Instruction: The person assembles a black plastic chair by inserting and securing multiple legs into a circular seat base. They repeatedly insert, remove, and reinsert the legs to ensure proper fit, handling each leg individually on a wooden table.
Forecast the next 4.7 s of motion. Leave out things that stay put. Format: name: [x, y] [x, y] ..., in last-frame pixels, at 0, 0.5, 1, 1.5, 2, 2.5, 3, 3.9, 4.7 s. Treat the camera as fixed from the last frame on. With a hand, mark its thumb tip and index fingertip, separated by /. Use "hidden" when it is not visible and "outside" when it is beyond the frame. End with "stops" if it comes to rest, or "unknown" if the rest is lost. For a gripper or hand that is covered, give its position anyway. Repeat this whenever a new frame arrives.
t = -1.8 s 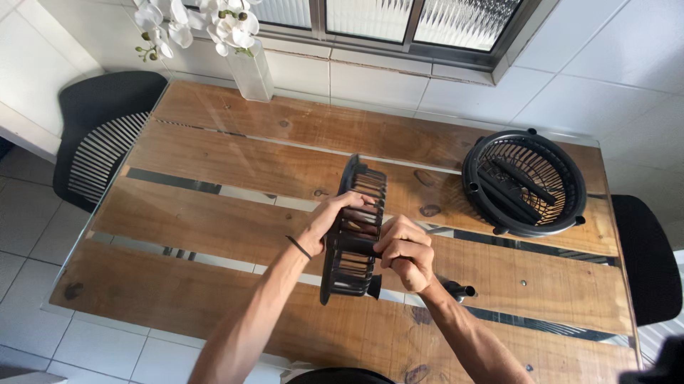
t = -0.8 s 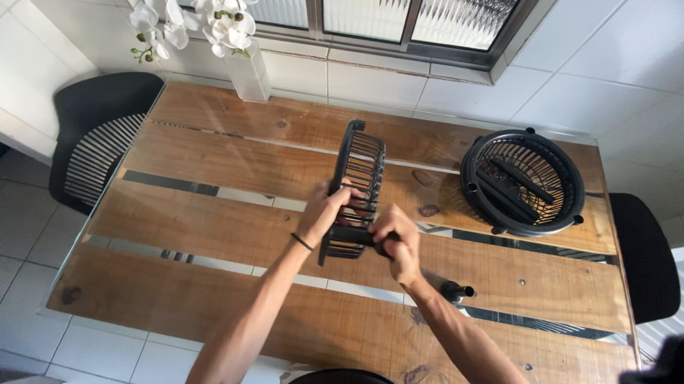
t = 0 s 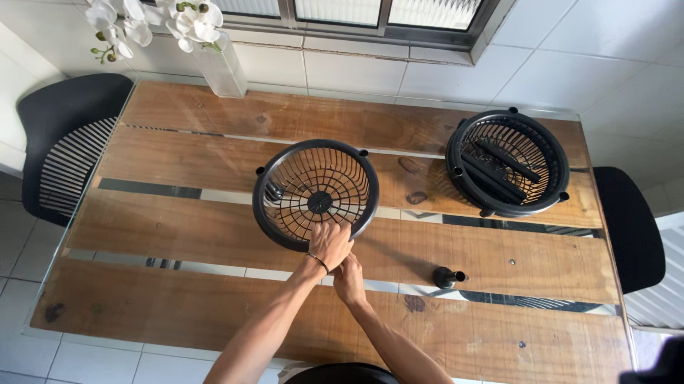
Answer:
round black plastic basket: [316, 196] [319, 203] [321, 199] [321, 199] [321, 199] [313, 202] [318, 209] [325, 232] [352, 227]
short black plastic foot: [332, 253] [325, 259] [319, 264] [319, 264] [319, 264] [308, 266] [313, 275] [326, 297] [332, 285]
short black plastic foot: [448, 277] [448, 277] [448, 277] [452, 268] [424, 241] [392, 246] [375, 223] [380, 245] [377, 248]
left hand: [351, 240]/[344, 232] [347, 255]/[339, 239] [431, 275]/[434, 246] [460, 272]/[462, 259] [444, 248]/[429, 227] [354, 245]/[347, 238] [341, 274]/[339, 263] [335, 229]/[337, 217] [339, 236]/[349, 216]
right hand: [335, 264]/[333, 252] [368, 279]/[363, 267] [475, 288]/[476, 283] [461, 276]/[466, 260] [430, 249]/[439, 235] [399, 238]/[393, 230] [363, 222]/[369, 206] [378, 241]/[370, 224] [389, 240]/[380, 236]

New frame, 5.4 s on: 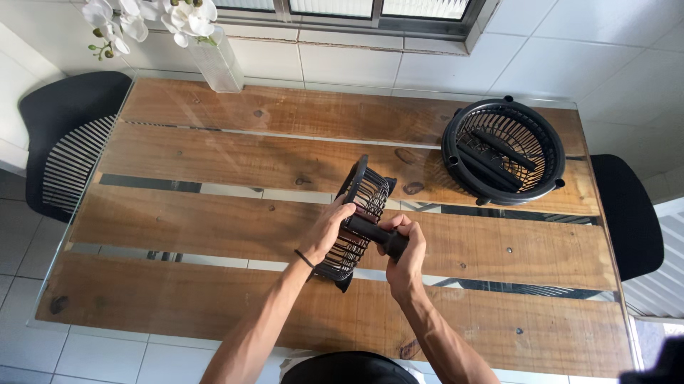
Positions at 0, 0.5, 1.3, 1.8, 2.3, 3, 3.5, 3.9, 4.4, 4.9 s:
round black plastic basket: [354, 222] [346, 220] [348, 207] [357, 210] [353, 202] [337, 193] [339, 200] [332, 200] [330, 203] [328, 207]
short black plastic foot: [340, 281] [342, 275] [358, 256] [376, 267] [369, 254] [366, 261] hidden hidden hidden hidden
short black plastic foot: [378, 236] [372, 235] [367, 234] [371, 232] [376, 232] [380, 162] [381, 183] [380, 194] [378, 220] [375, 248]
left hand: [352, 204]/[362, 208] [357, 197]/[360, 207] [355, 195]/[361, 198] [362, 192]/[364, 195] [361, 188]/[365, 192] [375, 231]/[369, 228] [363, 259]/[356, 244] [331, 263]/[334, 244] [281, 242]/[291, 230] [268, 237]/[283, 221]
right hand: [403, 225]/[391, 226] [400, 213]/[387, 223] [390, 220]/[383, 229] [388, 241]/[382, 231] [396, 241]/[386, 231] [399, 221]/[392, 205] [381, 238]/[382, 234] [359, 252]/[360, 253] [384, 218]/[393, 203] [377, 233]/[383, 227]

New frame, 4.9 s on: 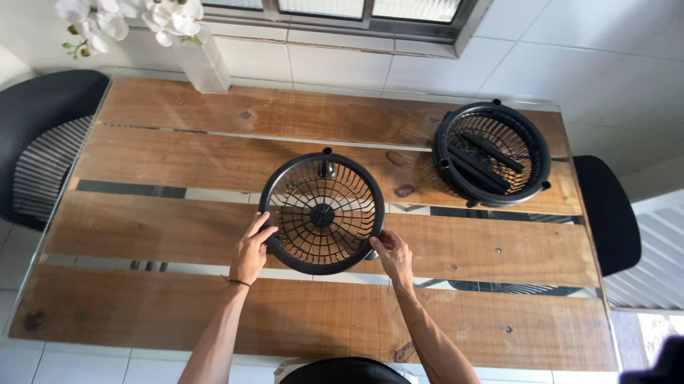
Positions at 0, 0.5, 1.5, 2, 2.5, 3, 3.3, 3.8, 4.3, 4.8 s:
long black plastic tube: [493, 151] [493, 151] [493, 151] [480, 152] [494, 145] [423, 185] [396, 203] [349, 238] [363, 230] [356, 215]
left hand: [261, 245]/[276, 228] [342, 236]/[359, 221] [461, 194]/[471, 174] [464, 189]/[468, 172] [478, 151]/[473, 138] [413, 174]/[407, 153] [335, 222]/[330, 207] [314, 231]/[309, 206] [321, 232]/[301, 191] [301, 239]/[292, 220]
right hand: [372, 238]/[378, 231] [423, 251]/[422, 245] [466, 194]/[484, 147] [486, 166]/[484, 158] [483, 181]/[482, 166] [420, 216]/[410, 205] [426, 204]/[440, 173] [386, 252]/[382, 238] [409, 233]/[402, 221] [400, 207]/[421, 179]

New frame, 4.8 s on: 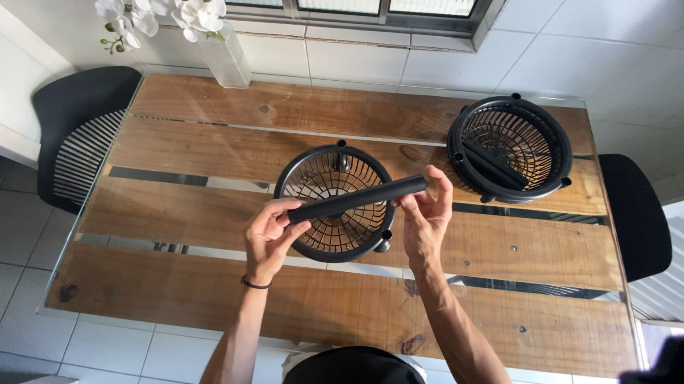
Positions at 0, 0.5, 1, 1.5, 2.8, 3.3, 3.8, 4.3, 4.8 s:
round black plastic basket: [335, 203] [335, 203] [335, 203] [344, 199] [336, 226] stops
short black plastic foot: [383, 244] [383, 244] [383, 244] [390, 243] [312, 276] [323, 274] [318, 275] stops
long black plastic tube: [357, 199] [354, 202] [344, 199] [356, 217] [392, 221] [403, 223] [407, 229] [402, 228] [398, 221]
left hand: [306, 223]/[297, 204] [307, 212]/[270, 180] [282, 221]/[273, 204] [295, 229]/[284, 214] [332, 218]/[332, 199] [343, 225]/[335, 212] [349, 231]/[345, 213] [345, 230]/[342, 213] [343, 222]/[338, 205]
right hand: [405, 196]/[428, 169] [404, 206]/[405, 190] [394, 203]/[398, 184] [403, 224]/[404, 217] [424, 242]/[421, 217] [437, 236]/[431, 215] [428, 244]/[429, 222] [422, 242]/[432, 231] [407, 233]/[427, 228]

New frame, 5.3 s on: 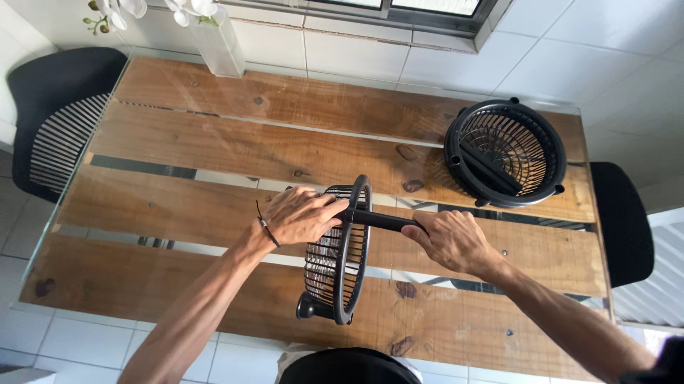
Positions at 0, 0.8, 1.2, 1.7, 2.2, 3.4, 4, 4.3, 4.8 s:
round black plastic basket: [338, 251] [350, 184] [343, 183] [340, 185] [334, 190] stops
short black plastic foot: hidden hidden [294, 224] hidden hidden hidden [370, 191] hidden hidden
short black plastic foot: [310, 308] [371, 242] [394, 217] stops
long black plastic tube: [398, 224] [328, 161] [290, 192] [281, 199] [276, 206] stops
long black plastic tube: [491, 167] [491, 167] [491, 167] [491, 167] [491, 167] [482, 164] [540, 147] [529, 160] [467, 202]
left hand: [339, 224]/[342, 205] [305, 198]/[299, 189] [295, 217]/[293, 207] [291, 221]/[286, 208] [367, 245]/[367, 240] [478, 169]/[483, 157] [496, 166]/[496, 148] [479, 168]/[480, 148] [439, 191]/[443, 168]
right hand: [406, 229]/[427, 239] [353, 248]/[348, 221] [342, 238]/[333, 223] [338, 244]/[328, 226] [412, 265]/[413, 246] [490, 187]/[489, 170] [506, 164]/[508, 153] [550, 176]/[557, 159] [494, 227]/[474, 230]

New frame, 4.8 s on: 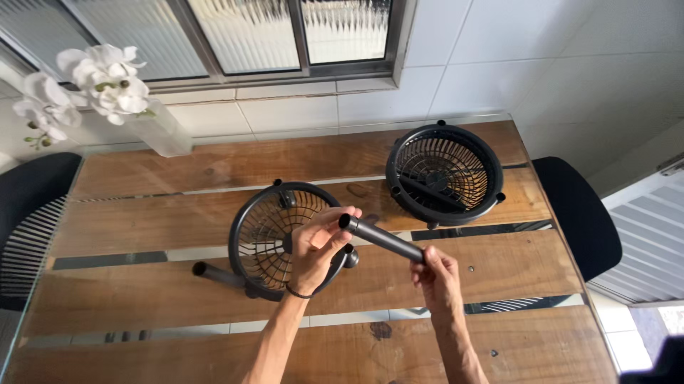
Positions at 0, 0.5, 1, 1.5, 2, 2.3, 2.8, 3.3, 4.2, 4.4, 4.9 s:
round black plastic basket: [289, 241] [289, 241] [289, 241] [292, 243] [270, 247] [269, 245] [248, 254] stops
short black plastic foot: hidden hidden hidden hidden [230, 233] [229, 228] [212, 237] stops
short black plastic foot: [351, 258] [351, 258] [351, 258] [349, 273] [271, 314] [261, 312] hidden hidden hidden hidden hidden
long black plastic tube: [219, 275] [219, 275] [219, 275] [218, 268] [205, 199] [204, 190] [180, 201] stops
long black plastic tube: [384, 239] [363, 252] [365, 258] [391, 257] [343, 278] [321, 303] [312, 291] [335, 254] [327, 249] [327, 250] [311, 270]
left hand: [349, 238]/[348, 214] [325, 245]/[325, 222] [327, 241]/[331, 229] [325, 294]/[325, 279] [230, 307]/[225, 286] [267, 312]/[248, 300] [243, 302]/[235, 280] [241, 261]/[212, 242] [261, 285]/[240, 298] [264, 286]/[242, 300] [253, 290]/[234, 279]
right hand: [433, 250]/[417, 256] [414, 261]/[396, 279] [414, 281]/[401, 277] [407, 297]/[395, 289] [367, 310]/[358, 300] [349, 314]/[340, 318] [342, 308]/[338, 303] [391, 263]/[387, 234] [297, 320]/[265, 284] [301, 320]/[272, 284] [335, 279]/[328, 256]

